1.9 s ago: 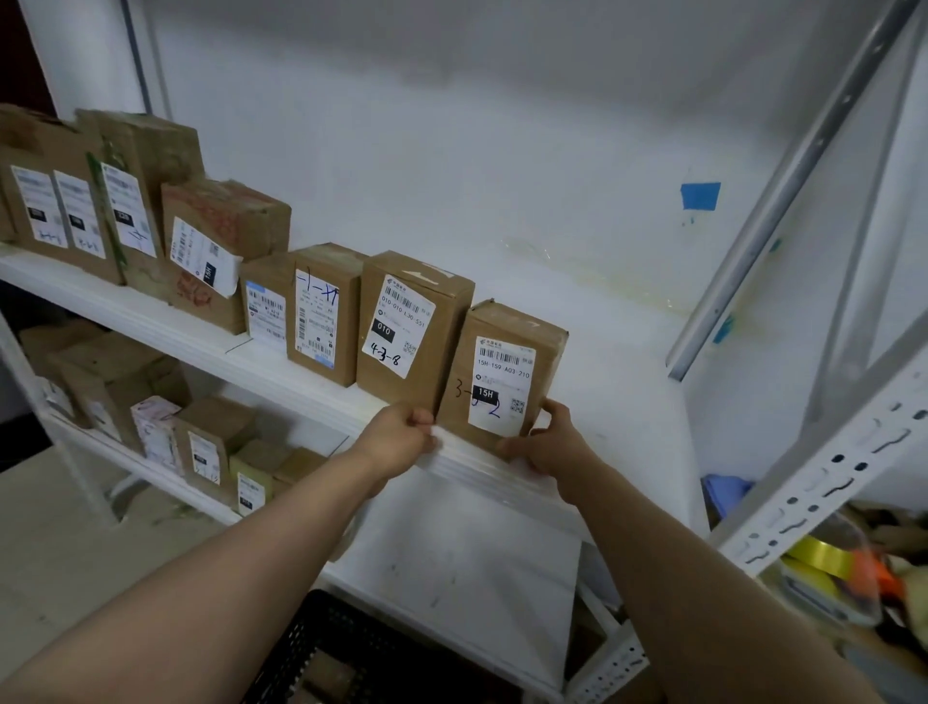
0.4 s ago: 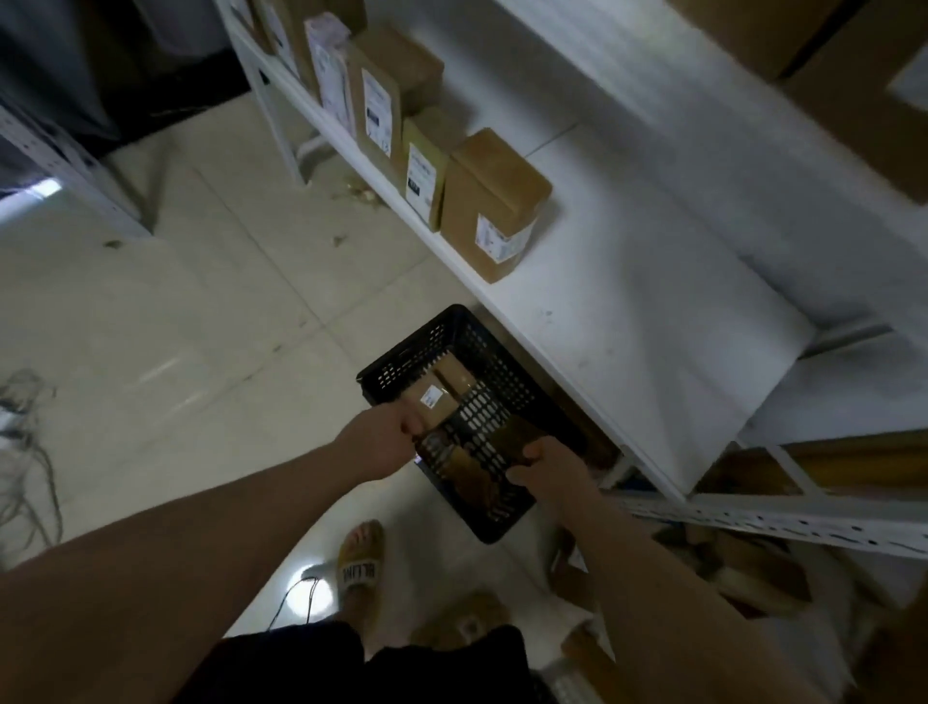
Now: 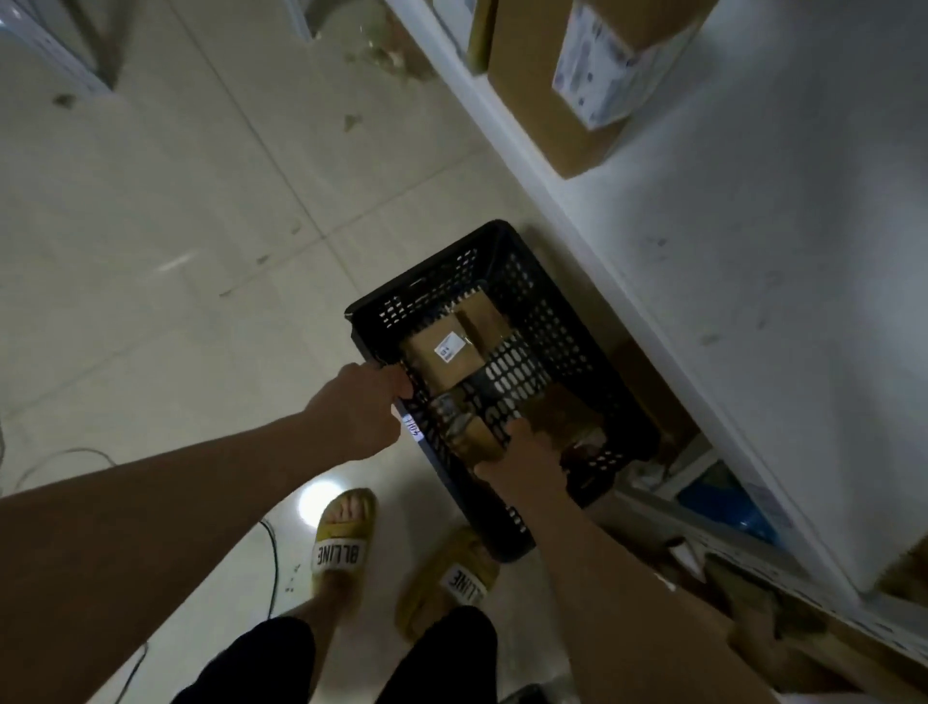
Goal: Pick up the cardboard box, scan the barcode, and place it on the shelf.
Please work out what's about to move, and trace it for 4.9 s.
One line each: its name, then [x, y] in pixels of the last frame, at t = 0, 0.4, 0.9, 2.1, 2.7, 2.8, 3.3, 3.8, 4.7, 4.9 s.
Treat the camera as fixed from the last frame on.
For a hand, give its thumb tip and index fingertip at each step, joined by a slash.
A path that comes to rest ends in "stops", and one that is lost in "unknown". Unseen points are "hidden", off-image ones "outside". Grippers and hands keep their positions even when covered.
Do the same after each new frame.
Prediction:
tall cardboard box marked 3-1-7: [476, 441] [456, 432] [459, 423] hidden hidden hidden hidden hidden hidden hidden
left hand: [386, 421]/[402, 392] [418, 389]/[420, 377] [433, 401]/[433, 384] unknown
right hand: [477, 465]/[511, 427] [449, 450]/[468, 415] [451, 436]/[474, 408] unknown

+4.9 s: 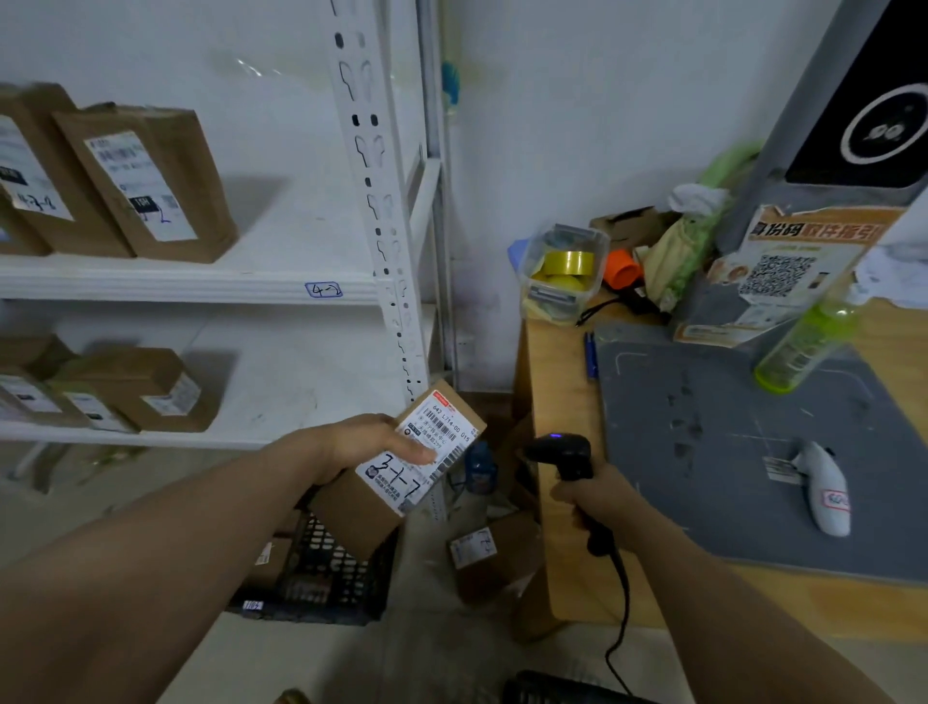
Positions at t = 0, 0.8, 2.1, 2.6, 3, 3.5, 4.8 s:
tall cardboard box marked 3-1-7: [399, 469] hidden [382, 529] [396, 523] [416, 517] [362, 494] [203, 395]
black corded barcode scanner: [568, 466] [452, 512] [574, 475] [581, 491] [583, 496] hidden hidden
right hand: [562, 500]/[561, 487] [473, 540]/[462, 512] [566, 504]/[571, 488] [587, 515]/[593, 499] [595, 487]/[605, 465] [369, 440]/[391, 403] [180, 396]/[209, 364]

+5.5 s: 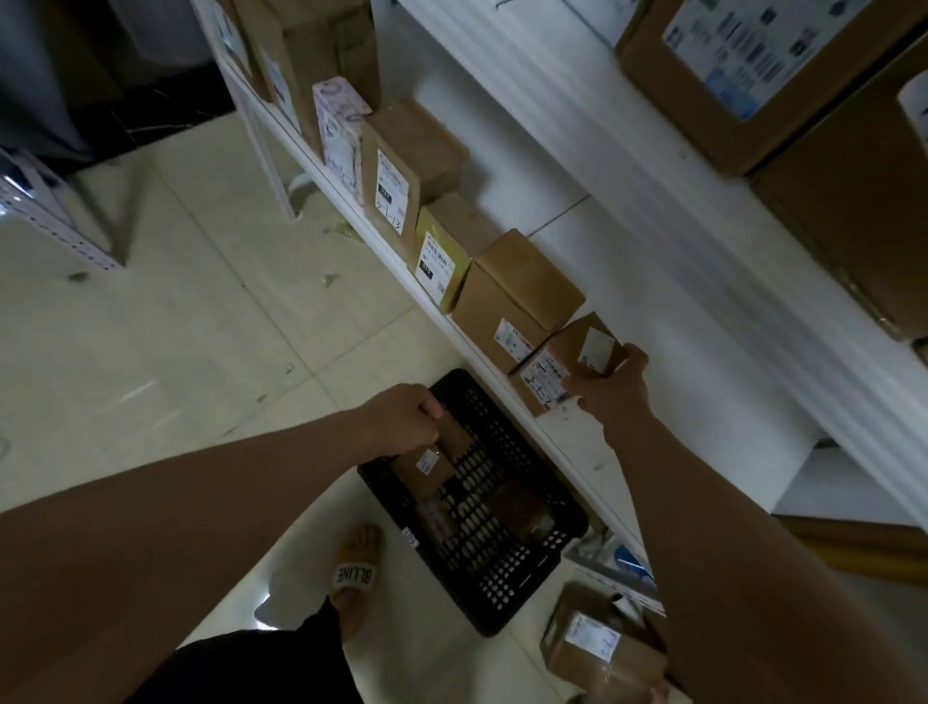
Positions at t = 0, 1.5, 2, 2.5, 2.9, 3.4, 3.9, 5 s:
small flat cardboard box with red-printed tape: [436, 521] [436, 521] [436, 521] [433, 516] [450, 501] [451, 473] [549, 570] outside
left hand: [432, 431]/[438, 415] [397, 500]/[401, 491] [406, 482]/[411, 468] [394, 483]/[396, 476] [414, 513]/[413, 501] [425, 502]/[419, 470] [498, 616]/[528, 491] outside

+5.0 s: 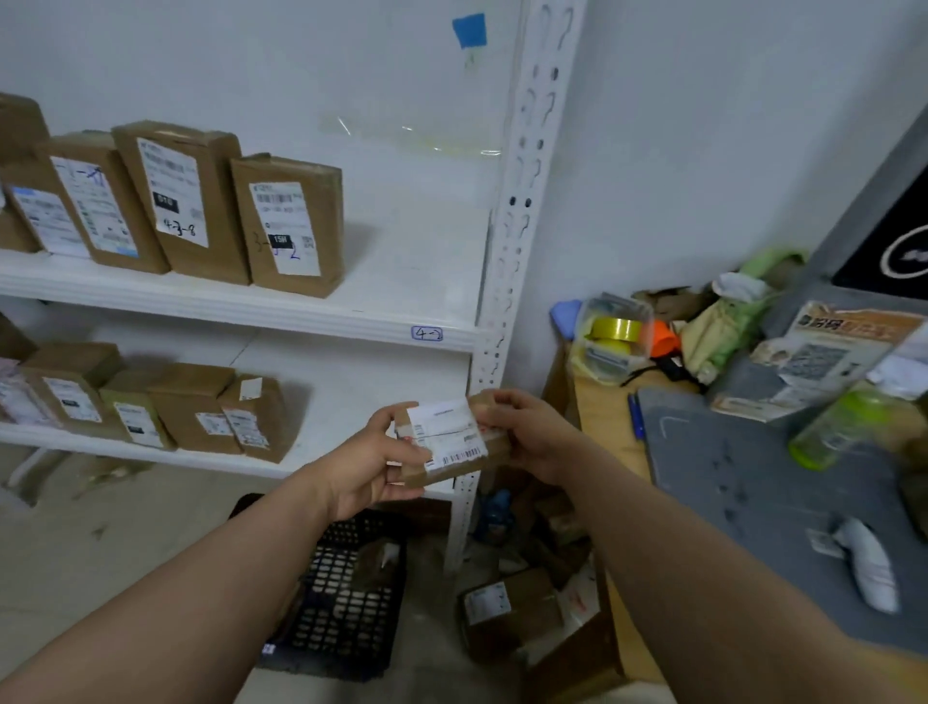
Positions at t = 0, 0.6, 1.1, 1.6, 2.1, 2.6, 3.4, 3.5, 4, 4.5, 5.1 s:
small flat cardboard box with red-printed tape: [451, 438] [546, 483] [546, 497] [520, 493] [518, 490] [523, 487] [547, 485] [542, 484] [488, 449] [392, 331] outside
black corded barcode scanner: hidden [646, 538] [643, 549] [627, 523] [609, 517] [620, 511] [658, 532] [656, 531] hidden hidden hidden
left hand: [430, 463]/[425, 414] [534, 509]/[510, 473] [529, 532]/[511, 479] [511, 528]/[486, 477] [510, 523]/[482, 473] [515, 518]/[490, 476] [536, 518]/[518, 482] [533, 517]/[515, 480] [484, 497]/[466, 458] [381, 369]/[372, 336] outside
right hand: [474, 413]/[473, 403] [640, 534]/[661, 523] [651, 589]/[642, 568] [621, 552]/[608, 530] [601, 547]/[591, 531] [606, 536]/[605, 516] [655, 553]/[671, 551] [659, 542]/[679, 536] [525, 432]/[520, 440] [411, 289]/[423, 281] outside

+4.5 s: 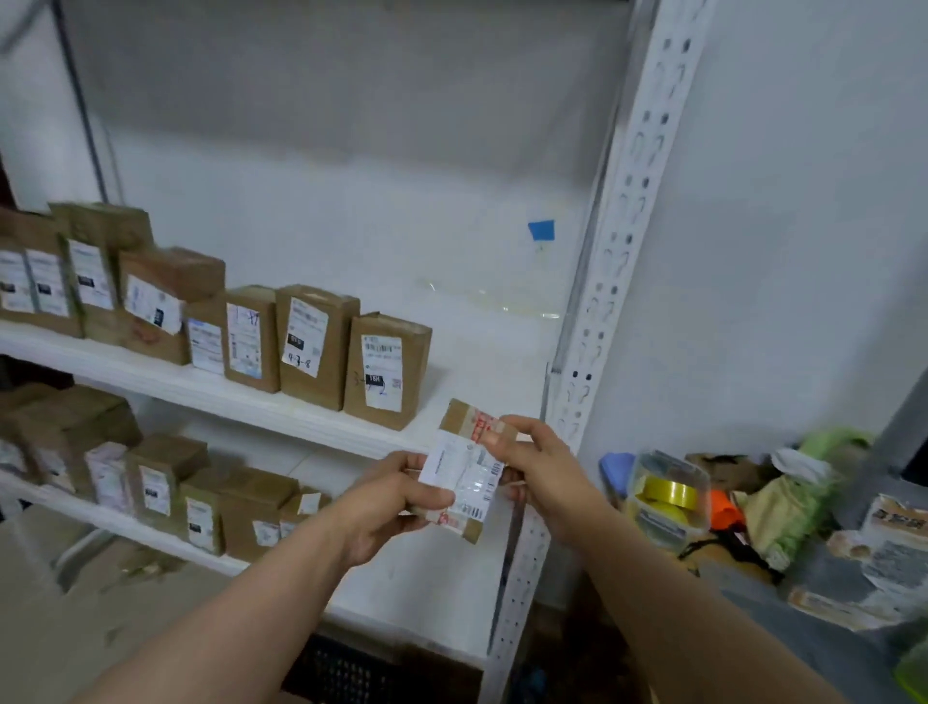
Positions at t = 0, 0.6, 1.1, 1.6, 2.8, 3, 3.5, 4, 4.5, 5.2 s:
small flat cardboard box with red-printed tape: [464, 470] [413, 144] [431, 363] [439, 397] [435, 390] stops
left hand: [450, 504]/[444, 471] [398, 193]/[385, 162] [333, 348]/[350, 322] [368, 406]/[381, 390] [356, 490]/[363, 479] [309, 540]/[316, 529] [223, 657]/[223, 656] outside/[240, 698] outside outside
right hand: [485, 436]/[494, 428] [422, 144]/[437, 124] [442, 373]/[462, 359] [448, 406]/[462, 391] [417, 480]/[420, 475] [366, 541]/[368, 538] [316, 658]/[313, 659] outside/[311, 696] [297, 703]/outside [264, 686]/[278, 695]

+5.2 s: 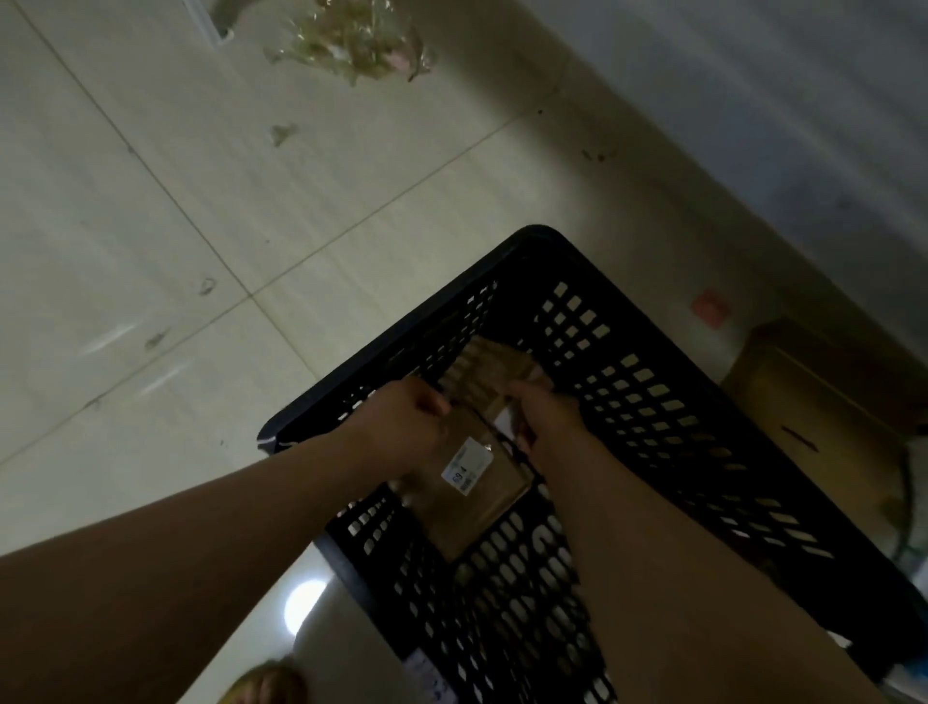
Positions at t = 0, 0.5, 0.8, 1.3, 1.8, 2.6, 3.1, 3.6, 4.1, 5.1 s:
cardboard box marked 4-3-2: [493, 380] [643, 630] hidden hidden hidden hidden hidden hidden hidden hidden
left hand: [435, 423]/[448, 415] [549, 350]/[441, 443] unknown
right hand: [492, 372]/[505, 388] outside/[765, 555] unknown

